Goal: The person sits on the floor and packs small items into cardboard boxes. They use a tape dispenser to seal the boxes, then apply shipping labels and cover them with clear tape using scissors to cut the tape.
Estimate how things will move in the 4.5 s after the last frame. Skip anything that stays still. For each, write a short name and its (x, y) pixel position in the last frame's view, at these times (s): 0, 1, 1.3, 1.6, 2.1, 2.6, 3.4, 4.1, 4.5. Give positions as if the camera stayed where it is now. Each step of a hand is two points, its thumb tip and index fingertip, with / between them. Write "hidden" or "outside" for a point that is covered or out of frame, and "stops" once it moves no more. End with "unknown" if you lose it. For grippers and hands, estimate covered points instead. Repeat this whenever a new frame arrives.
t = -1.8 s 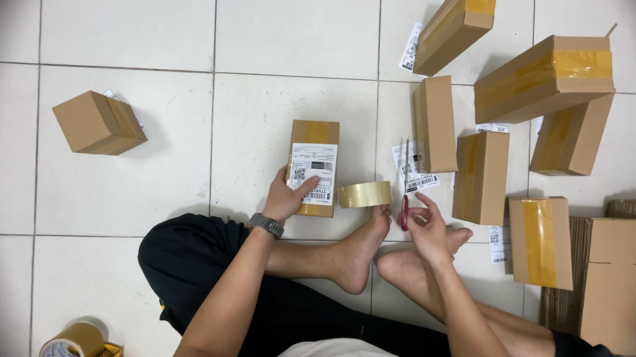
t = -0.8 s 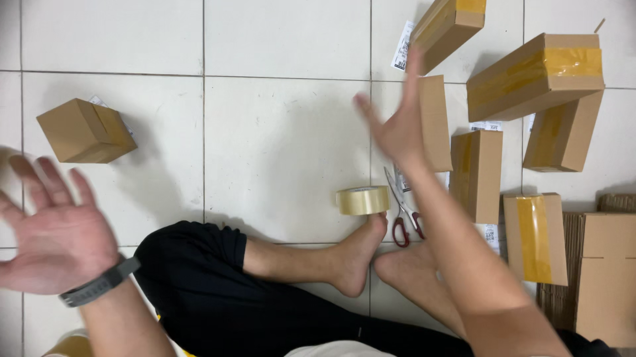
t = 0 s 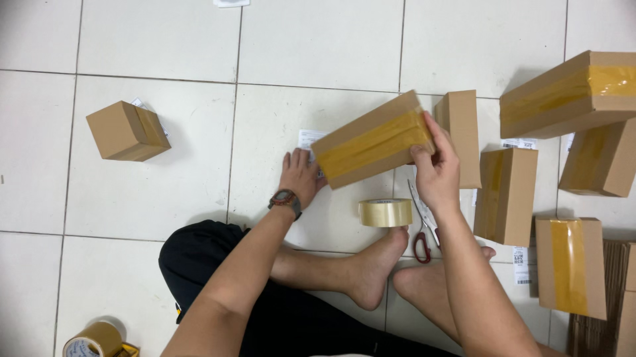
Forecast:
clear tape roll: (386, 212) (391, 206) (367, 201) (374, 194) (390, 210) (390, 210) (386, 211) (364, 203) (390, 214)
red-handled scissors: (422, 224) (422, 224) (422, 224) (422, 224) (420, 226) (381, 279) (410, 236) (429, 209) (424, 210)
taped oblong cardboard box: (373, 141) (324, 185) (324, 185) (324, 185) (341, 214) (329, 216) (329, 165) (328, 168) (334, 186)
white shipping label: (310, 145) (325, 194) (319, 192) (319, 192) (341, 222) (328, 223) (326, 172) (326, 175) (334, 191)
left hand: (322, 177)/(319, 152) (313, 214)/(324, 187) (348, 195)/(340, 186) (298, 163)/(298, 170) (342, 191)/(320, 176) (329, 187)/(320, 185) (358, 184)/(353, 143) (306, 171)/(298, 169) (339, 196)/(318, 182)
right hand: (414, 147)/(421, 114) (388, 217)/(398, 203) (362, 218)/(376, 208) (365, 197)/(382, 189) (420, 214)/(417, 206) (381, 297)/(379, 276) (384, 216)/(394, 202) (365, 202)/(372, 197) (417, 229)/(429, 210)

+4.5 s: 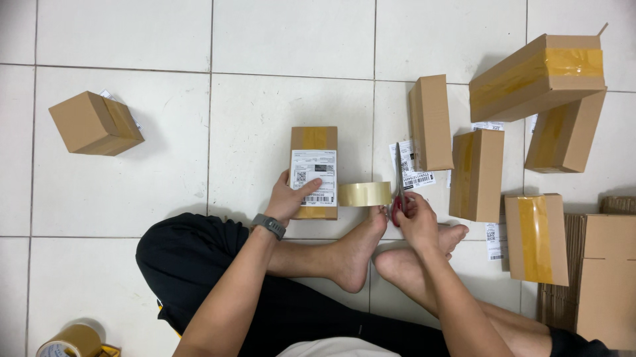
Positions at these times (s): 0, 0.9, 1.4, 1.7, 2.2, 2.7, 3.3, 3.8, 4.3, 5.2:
clear tape roll: (365, 194) (365, 194) (365, 194) (365, 194) (365, 194) (365, 194) (365, 194) (366, 196) (370, 187) (347, 168)
red-handled scissors: (400, 190) (419, 188) stops
taped oblong cardboard box: (430, 123) (430, 123) (398, 107) (305, 161) (306, 173) (310, 172) (309, 162) stops
white shipping label: (314, 178) (305, 193) hidden hidden hidden hidden hidden hidden hidden hidden
white shipping label: (410, 165) (410, 165) (410, 165) (412, 159) (407, 160) (409, 157) (328, 178) (301, 170) (310, 178) (305, 176)
left hand: (319, 181)/(298, 169) (312, 196)/(294, 165) (293, 163)/(275, 131) (307, 174)/(276, 140) (304, 185)/(278, 154) (307, 184)/(281, 156) (324, 175)/(320, 149) (301, 193)/(318, 172) (324, 188)/(321, 165) (325, 164)/(323, 167)
right hand: (395, 210)/(406, 192) (351, 199)/(349, 172) (408, 140)/(428, 111) (419, 149)/(432, 137) (413, 148)/(429, 140) (401, 138)/(412, 132) (325, 151)/(328, 119) (365, 209)/(371, 187) (367, 204)/(374, 190) (341, 199)/(357, 169)

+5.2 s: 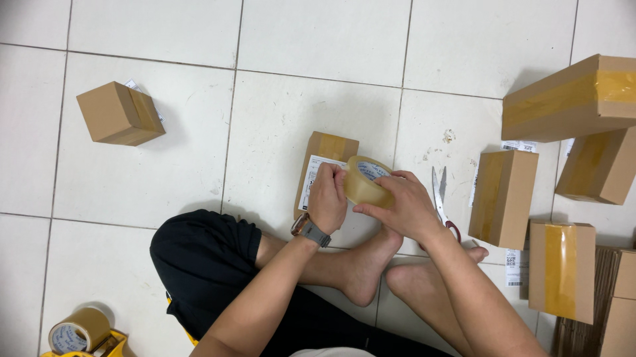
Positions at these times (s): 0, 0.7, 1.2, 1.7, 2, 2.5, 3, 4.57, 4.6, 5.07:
clear tape roll: (368, 182) (375, 186) (373, 182) (389, 208) (389, 208) (389, 208) (393, 200) (391, 212) stops
red-handled scissors: (440, 209) (440, 209) (440, 209) (436, 215) (430, 218) (409, 217) (435, 181) (361, 244) (364, 242) (453, 213)
taped oblong cardboard box: (326, 176) (326, 176) (326, 176) (337, 213) (334, 217) (335, 178) (347, 157) (331, 172) (330, 170) (341, 174)
white shipping label: (320, 182) (320, 182) (320, 182) (335, 215) (330, 219) (330, 184) (335, 162) (325, 176) (324, 173) (335, 179)
left hand: (344, 174)/(341, 176) (349, 174)/(345, 175) (304, 158)/(302, 154) (341, 185)/(315, 163) (336, 187)/(313, 168) (335, 158)/(305, 132) (373, 178)/(362, 152) (328, 188)/(303, 169) (328, 189)/(301, 168) (342, 200)/(309, 169)
right hand: (358, 212)/(377, 182) (374, 198)/(386, 187) (372, 173)/(383, 180) (430, 247)/(448, 227) (417, 250)/(429, 224) (407, 235)/(407, 222) (386, 210)/(391, 202) (357, 276)/(361, 258) (359, 271)/(364, 254) (399, 244)/(410, 212)

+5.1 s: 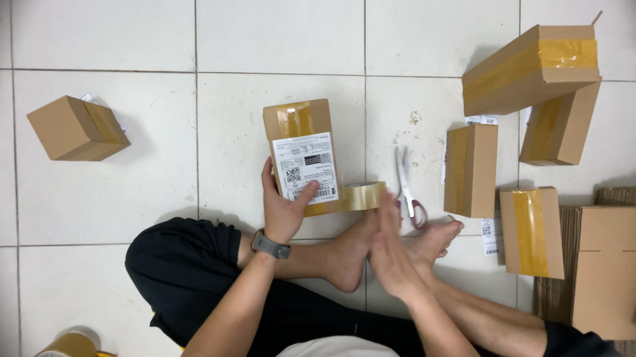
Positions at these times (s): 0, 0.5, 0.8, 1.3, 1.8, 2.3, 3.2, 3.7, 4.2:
clear tape roll: (363, 196) (363, 196) (363, 196) (363, 196) (363, 196) (359, 189) (349, 172) (361, 191) (361, 191)
red-handled scissors: (406, 192) (406, 192) (406, 192) (406, 192) (406, 192) (406, 192) (406, 192) (419, 190) (341, 247)
large taped cardboard box: (532, 70) (527, 71) (428, 63) (321, 105) (299, 172) (299, 172) (298, 175) (308, 201) (301, 203)
white shipping label: (482, 120) (482, 120) (411, 115) (353, 147) (294, 179) (295, 179) (296, 181) (307, 207) (300, 208)
left hand: (316, 190)/(281, 163) (4, 222)/(30, 180) (96, 166)/(110, 139) (300, 167)/(292, 142) (294, 208)/(295, 173) (298, 206)/(299, 173) (273, 151)/(275, 150) (299, 175)/(289, 158) (290, 173)/(288, 166)
right hand: (375, 225)/(383, 193) (504, 80)/(595, 37) (415, 90)/(466, 38) (355, 108)/(368, 69) (338, 155)/(343, 128) (358, 197)/(364, 193) (355, 160)/(359, 170) (399, 209)/(415, 195) (335, 270)/(338, 256)

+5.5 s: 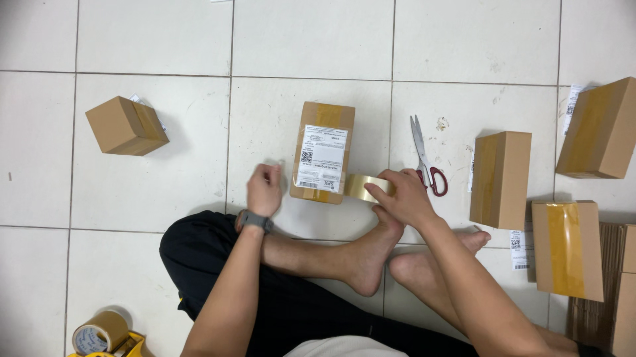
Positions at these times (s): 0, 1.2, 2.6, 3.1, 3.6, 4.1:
clear tape roll: (369, 188) (384, 199) (384, 199) (384, 199) (379, 201) (392, 191)
red-handled scissors: (424, 162) (364, 234) (431, 180) stops
large taped cardboard box: (323, 153) (324, 169) hidden hidden hidden hidden
small square cardboard box: (126, 126) (126, 126) (321, 179) (323, 169) (329, 176) (329, 176)
white shipping label: (322, 159) (324, 174) hidden hidden hidden hidden
white shipping label: (136, 99) (136, 99) (200, 135) (277, 170) (334, 179) (334, 178)
left hand: (283, 163)/(285, 174) (309, 181)/(302, 167) (244, 162)/(213, 113) (272, 181)/(270, 122) (324, 167)/(316, 147) (323, 165)/(310, 154)
right hand: (370, 190)/(380, 183) (372, 259)/(371, 248) (303, 209)/(346, 154) (303, 193)/(333, 137) (381, 194)/(394, 169) (392, 198)/(397, 194)

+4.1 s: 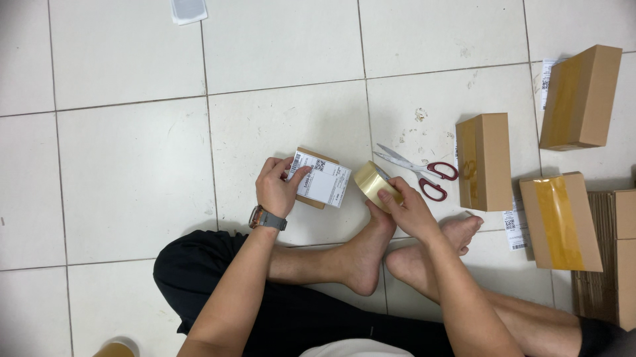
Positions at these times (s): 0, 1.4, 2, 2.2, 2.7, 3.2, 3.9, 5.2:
red-handled scissors: (417, 170) (417, 170) (415, 173) (409, 178) (354, 244) (412, 179) (412, 179) (423, 190)
small square cardboard box: (316, 178) (326, 197) (305, 205) (306, 206) (306, 208) (309, 192) (313, 159) (317, 193)
white shipping label: (320, 179) (326, 196) (309, 204) (310, 205) (309, 207) (312, 199) (313, 159) (315, 193)
left hand: (308, 169)/(294, 159) (320, 179)/(308, 166) (298, 188)/(298, 177) (299, 189)/(298, 178) (298, 189)/(299, 178) (305, 191)/(289, 163) (353, 179)/(346, 177) (304, 183)/(297, 167)
right hand: (380, 192)/(385, 187) (383, 178)/(382, 191) (424, 195)/(430, 175) (421, 207)/(426, 180) (360, 272)/(359, 259) (347, 212)/(355, 178) (367, 199)/(380, 178) (413, 213)/(427, 200)

